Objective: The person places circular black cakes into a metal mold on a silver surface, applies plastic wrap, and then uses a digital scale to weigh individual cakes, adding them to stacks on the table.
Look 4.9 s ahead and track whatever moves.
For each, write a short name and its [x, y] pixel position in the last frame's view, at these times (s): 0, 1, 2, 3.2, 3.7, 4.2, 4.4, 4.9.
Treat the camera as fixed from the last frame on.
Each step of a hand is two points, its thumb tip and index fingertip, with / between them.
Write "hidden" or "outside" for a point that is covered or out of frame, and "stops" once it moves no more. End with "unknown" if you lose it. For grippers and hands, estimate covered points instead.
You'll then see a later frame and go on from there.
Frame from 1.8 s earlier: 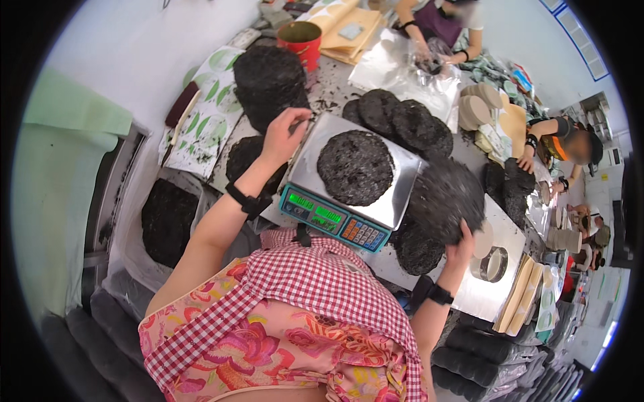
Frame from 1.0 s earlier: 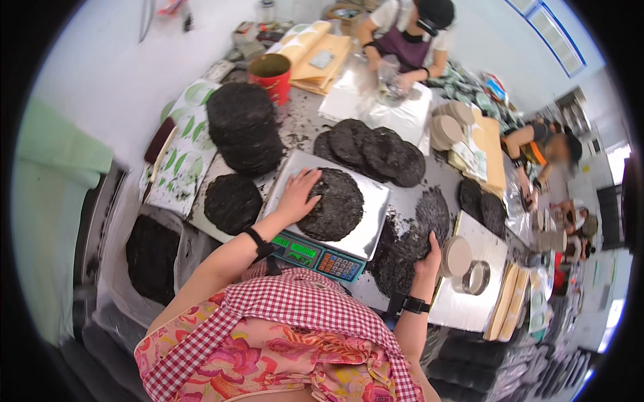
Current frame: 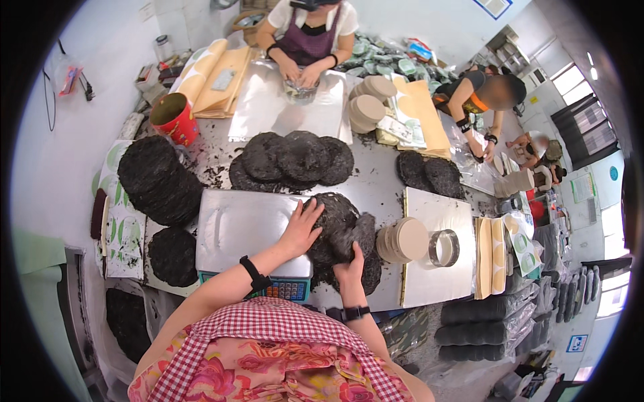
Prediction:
round black cake: [330, 223] [383, 176] [383, 176] hidden hidden hidden hidden hidden
torn black cake piece: [354, 238] [303, 224] [340, 256] [316, 241] [357, 225] [340, 216] [334, 213] [321, 206]
round black cake: [174, 255] [181, 226] [250, 231] [374, 164] [374, 164] [374, 164] [374, 164] hidden
round black cake: hidden hidden [169, 257] [199, 224] [245, 240] [314, 247] [347, 204] hidden
left hand: [312, 226]/[312, 202] [188, 260]/[177, 248] [232, 220]/[224, 211] [208, 260]/[204, 250] [160, 246]/[158, 240] [292, 261]/[292, 253] [230, 220]/[228, 214] [184, 263]/[161, 265]
right hand: [357, 241]/[349, 232] [309, 246]/[315, 239] [345, 251]/[338, 245] [326, 236]/[332, 227] [353, 230]/[370, 216] [340, 254]/[337, 249] [375, 215]/[374, 215] [335, 194]/[329, 193]

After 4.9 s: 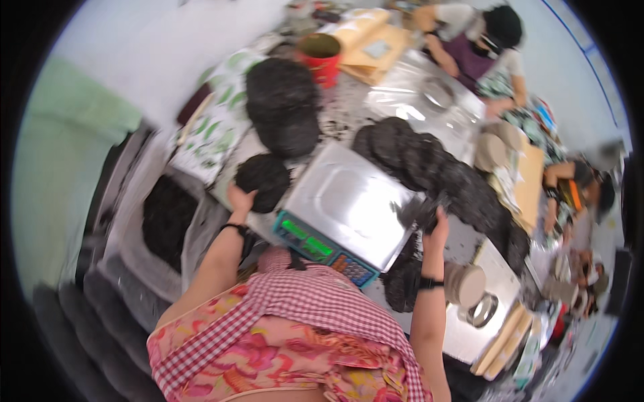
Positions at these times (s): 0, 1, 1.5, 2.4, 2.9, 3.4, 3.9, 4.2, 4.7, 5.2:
torn black cake piece: [421, 213] [406, 240] hidden hidden hidden hidden hidden hidden hidden hidden
round black cake: [263, 181] [348, 198] [366, 207] [459, 187] [459, 187] [459, 187] [459, 187] [459, 187] [459, 187] hidden
round black cake: hidden [240, 186] [240, 186] [235, 183] [253, 164] [355, 213] [359, 214] [361, 215] [400, 221] hidden
ragged black cake: [404, 285] [404, 285] [404, 285] [404, 285] [410, 284] [431, 275] [375, 211] [379, 214] [418, 237] [429, 155]
left hand: [257, 191]/[233, 181] [324, 232]/[340, 223] [346, 211]/[359, 191] [236, 193]/[213, 198] [246, 190]/[241, 180] [281, 184]/[286, 172] [351, 201]/[352, 183] [343, 211]/[347, 184] [389, 217]/[397, 193] [252, 83]/[233, 76]
right hand: [438, 210]/[433, 206] [414, 240]/[409, 231] [393, 269]/[405, 266] [444, 213]/[446, 206] [409, 288]/[423, 301] [433, 287]/[442, 288] [399, 229]/[402, 216] [380, 221]/[382, 211] [436, 252]/[430, 239] [449, 172]/[440, 161]

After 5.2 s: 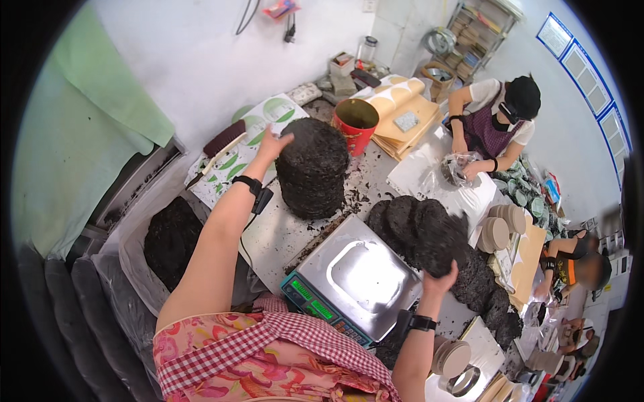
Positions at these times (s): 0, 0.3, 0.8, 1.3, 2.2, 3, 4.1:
ragged black cake: [440, 241] [363, 171] [300, 217] [426, 335] [402, 348] stops
tall stack of black cakes: [312, 166] [314, 184] [287, 182] [289, 200] stops
round black cake: hidden hidden hidden [370, 272] [372, 289] [502, 334] hidden
round black cake: hidden hidden hidden hidden [292, 187] [297, 185] [363, 282]
left hand: [291, 137]/[273, 123] [295, 185]/[278, 163] [276, 173]/[277, 148] [342, 272]/[361, 255] [361, 289]/[375, 268] [311, 181]/[312, 160] [376, 308]/[394, 290]
right hand: [455, 258]/[448, 246] [383, 187]/[371, 181] [314, 237]/[311, 234] [422, 351]/[428, 345] [384, 304]/[388, 294] [496, 357]/[498, 350] [393, 317]/[400, 308]

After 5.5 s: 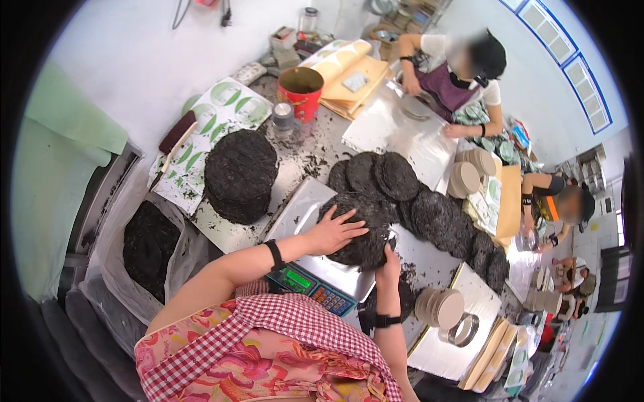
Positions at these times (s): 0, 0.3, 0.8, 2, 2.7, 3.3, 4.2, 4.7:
ragged black cake: [394, 301] [394, 301] [394, 301] [394, 301] [392, 304] [406, 299] [366, 247] [389, 276]
round black cake: [357, 229] [346, 159] [329, 161] [329, 161] hidden hidden hidden hidden
round black cake: [240, 165] [247, 160] [264, 164] [419, 226] [418, 202] [418, 202] hidden hidden
round black cake: hidden hidden hidden [241, 172] [345, 226] [331, 288] [331, 288] [360, 275]
left hand: [349, 242]/[365, 233] [250, 158]/[234, 139] [251, 177]/[242, 166] [223, 175]/[209, 154] [286, 219]/[295, 207] [260, 224]/[264, 210] [345, 231]/[342, 220] [370, 261]/[375, 241]
right hand: [388, 244]/[382, 237] [383, 163]/[377, 163] [382, 263]/[379, 259] [423, 245]/[427, 243] [388, 314]/[401, 320] [409, 313]/[419, 309] [379, 263]/[384, 255] [400, 293]/[395, 278]

